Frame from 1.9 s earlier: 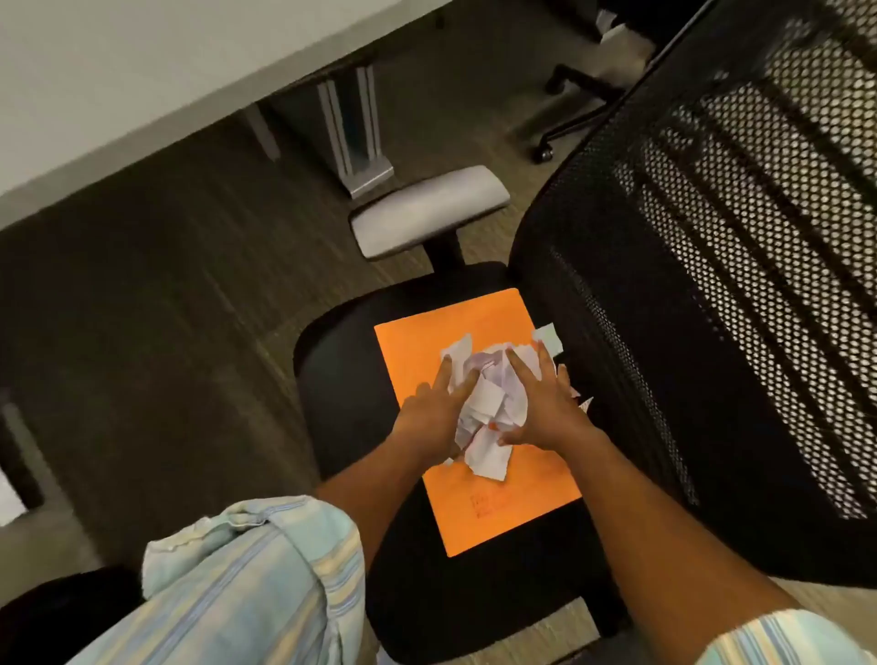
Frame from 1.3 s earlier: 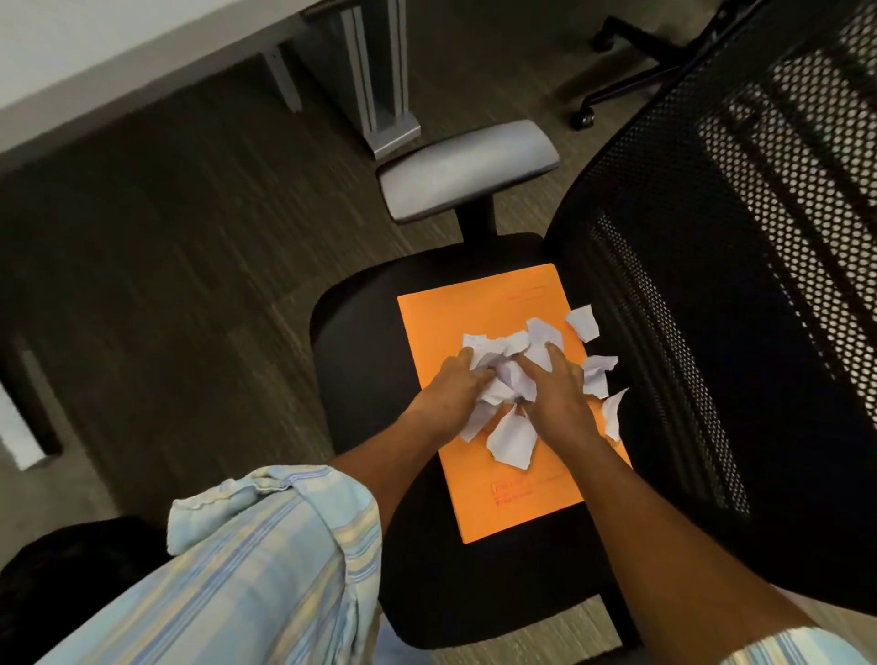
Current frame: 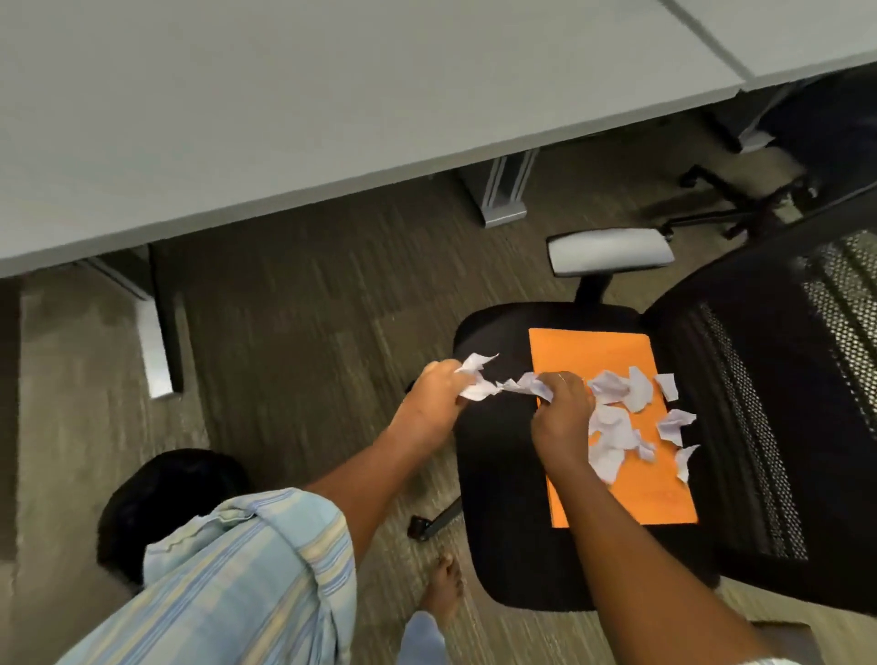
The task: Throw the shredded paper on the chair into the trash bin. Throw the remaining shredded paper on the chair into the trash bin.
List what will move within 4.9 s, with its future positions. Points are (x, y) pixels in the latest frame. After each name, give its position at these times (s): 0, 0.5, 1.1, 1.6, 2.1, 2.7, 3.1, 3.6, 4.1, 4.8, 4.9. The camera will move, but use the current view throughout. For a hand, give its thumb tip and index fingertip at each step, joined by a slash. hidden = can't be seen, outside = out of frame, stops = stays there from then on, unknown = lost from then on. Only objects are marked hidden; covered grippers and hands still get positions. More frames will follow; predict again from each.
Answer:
white paper scraps: (476, 377) (251, 420) (96, 520) (115, 524) (122, 536) hidden hidden hidden hidden hidden hidden
white paper scraps: (529, 387) (314, 407) (147, 497) (150, 508) (142, 513) hidden hidden hidden hidden hidden hidden
left hand: (469, 391)/(480, 379) (239, 444)/(257, 418) (99, 531)/(100, 515) (120, 527)/(101, 530) (106, 536)/(114, 535) (140, 483)/(148, 494) (212, 460)/(211, 452) (308, 421)/(302, 404) (500, 418)/(483, 387) (617, 465)/(607, 398) (618, 473)/(609, 401)
right hand: (556, 413)/(537, 383) (348, 423)/(326, 402) (167, 492)/(155, 484) (166, 508)/(155, 503) (145, 527)/(148, 498) (178, 480)/(189, 464) (228, 464)/(253, 431) (363, 418)/(392, 393) (545, 415)/(586, 395) (635, 426)/(685, 408) (632, 422)/(679, 405)

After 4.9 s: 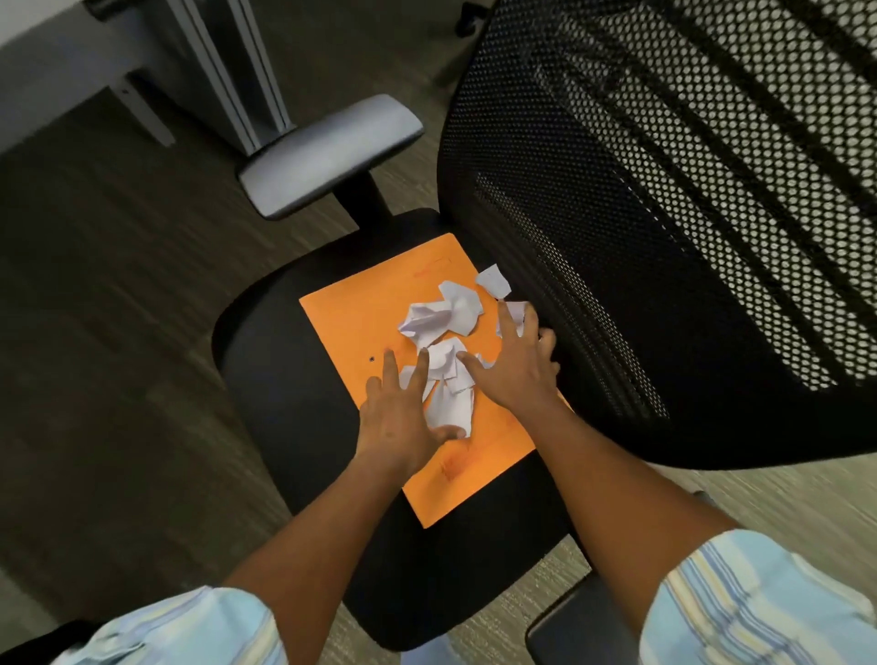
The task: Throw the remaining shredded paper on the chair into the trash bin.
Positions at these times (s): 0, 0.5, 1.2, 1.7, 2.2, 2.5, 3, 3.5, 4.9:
white paper scraps: (417, 381) (437, 396) (432, 392) (421, 386) (395, 392) (335, 418) (153, 549) outside hidden
white paper scraps: (514, 317) (510, 313) (476, 290) (467, 305) (468, 308) (402, 344) (204, 480) outside hidden
left hand: (465, 427)/(421, 346) (448, 412)/(426, 336) (422, 396)/(423, 354) (417, 394)/(411, 347) (379, 416)/(391, 396) (322, 446)/(326, 429) (131, 590)/(133, 569) outside outside
right hand: (462, 352)/(505, 303) (458, 331)/(491, 290) (450, 322)/(460, 291) (471, 330)/(463, 306) (480, 335)/(467, 317) (413, 369)/(399, 355) (229, 511)/(198, 503) outside outside

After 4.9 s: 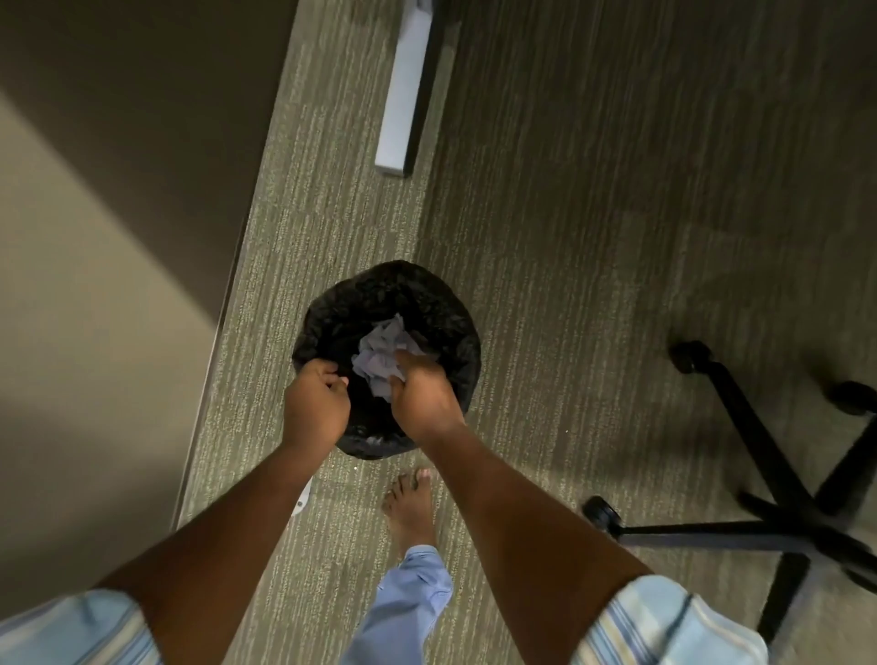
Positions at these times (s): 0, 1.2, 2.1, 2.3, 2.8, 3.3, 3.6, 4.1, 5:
white paper scraps: outside outside outside outside outside outside outside outside (567, 405)
white paper scraps: outside outside outside outside outside outside outside outside (689, 451)
left hand: (336, 380)/(333, 367) outside/(876, 538) outside outside outside outside outside outside (586, 424)/(581, 412)
right hand: (394, 373)/(394, 355) outside outside outside outside outside outside outside (737, 513)/(730, 407)

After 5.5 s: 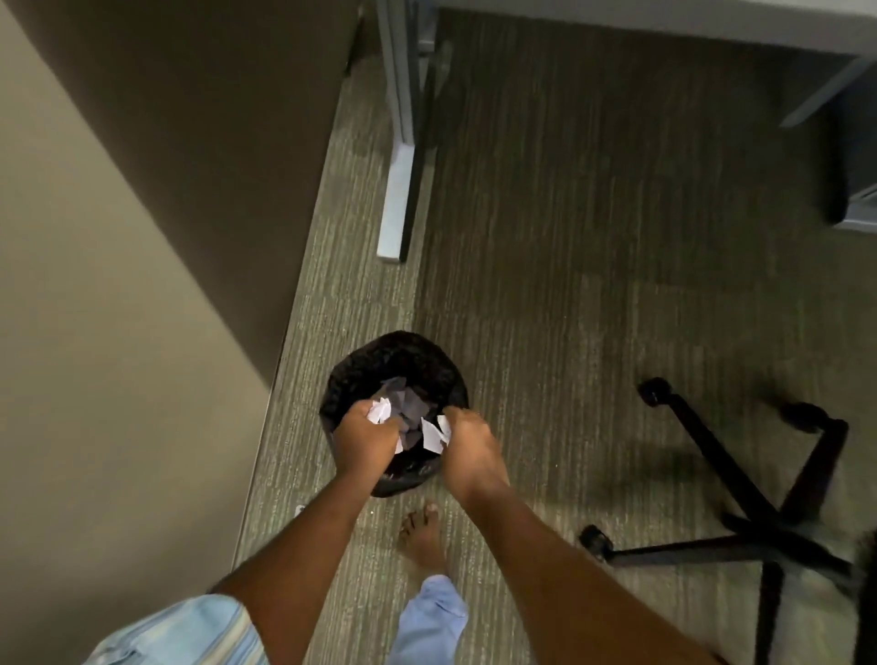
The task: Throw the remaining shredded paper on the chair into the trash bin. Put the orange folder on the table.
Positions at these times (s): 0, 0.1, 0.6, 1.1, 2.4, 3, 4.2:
left hand: (396, 417)/(383, 408) (390, 412)/(378, 403) (363, 389)/(349, 400) (384, 389)/(380, 420) (862, 498)/(824, 522) outside outside
right hand: (461, 445)/(442, 424) (445, 437)/(430, 412) (406, 423)/(401, 404) (433, 399)/(438, 399) outside outside outside

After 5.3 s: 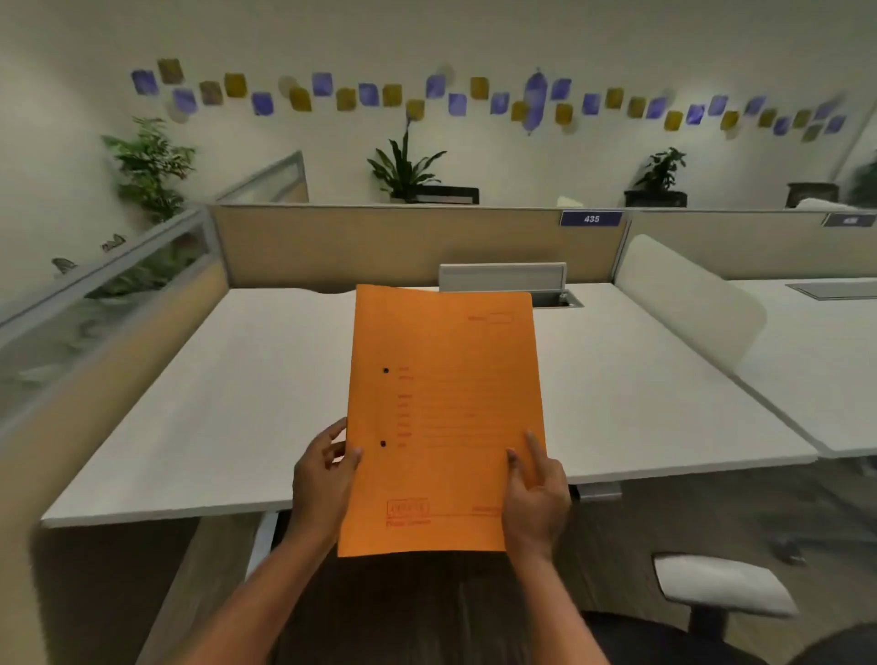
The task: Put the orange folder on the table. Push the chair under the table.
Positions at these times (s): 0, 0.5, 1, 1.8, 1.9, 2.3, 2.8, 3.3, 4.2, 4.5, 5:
orange folder: (444, 415) (376, 384) (377, 335) (395, 311) stops
left hand: (359, 442)/(344, 416) (293, 402)/(293, 389) (311, 365)/(304, 341) (355, 322)/(353, 313) (356, 320)/(351, 314) (356, 321)/(351, 317) (358, 319)/(353, 316) (367, 304)/(360, 307) (338, 328)/(315, 301) (311, 352)/(292, 319) (304, 402)/(284, 364)
right hand: (514, 453)/(530, 430) (430, 400)/(446, 388) (423, 346)/(437, 338) (428, 308)/(436, 305) (426, 309)/(435, 306) (423, 313)/(432, 314) (423, 311)/(432, 314) (413, 313)/(420, 318) (378, 340)/(410, 325) (367, 365)/(402, 343) (391, 408)/(424, 380)

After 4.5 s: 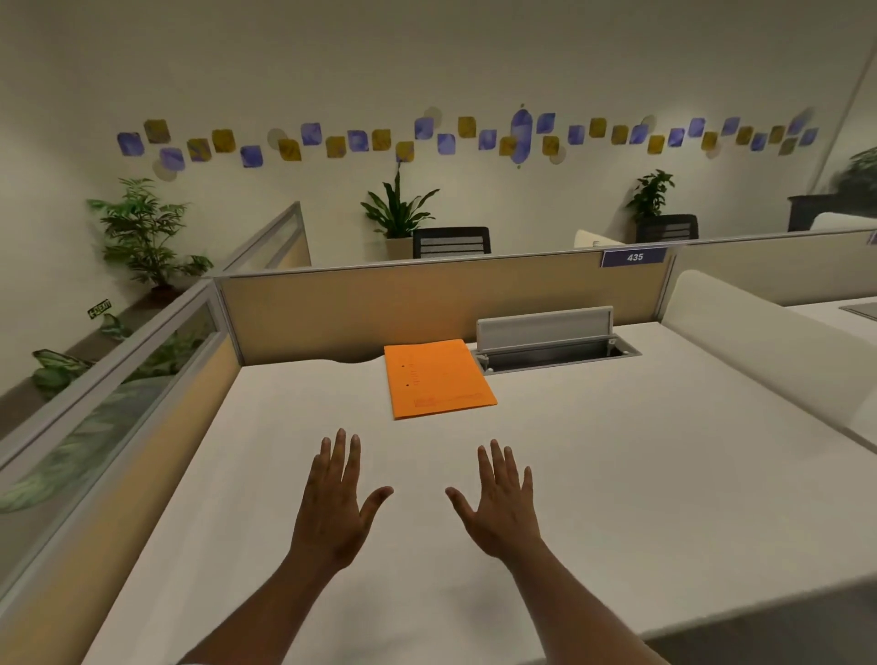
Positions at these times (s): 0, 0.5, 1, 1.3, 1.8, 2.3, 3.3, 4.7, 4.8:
left hand: (386, 486)/(351, 435) (394, 573)/(352, 507) outside/(455, 645) outside outside unknown
right hand: (452, 487)/(483, 445) (506, 560)/(530, 502) outside/(642, 618) outside outside unknown

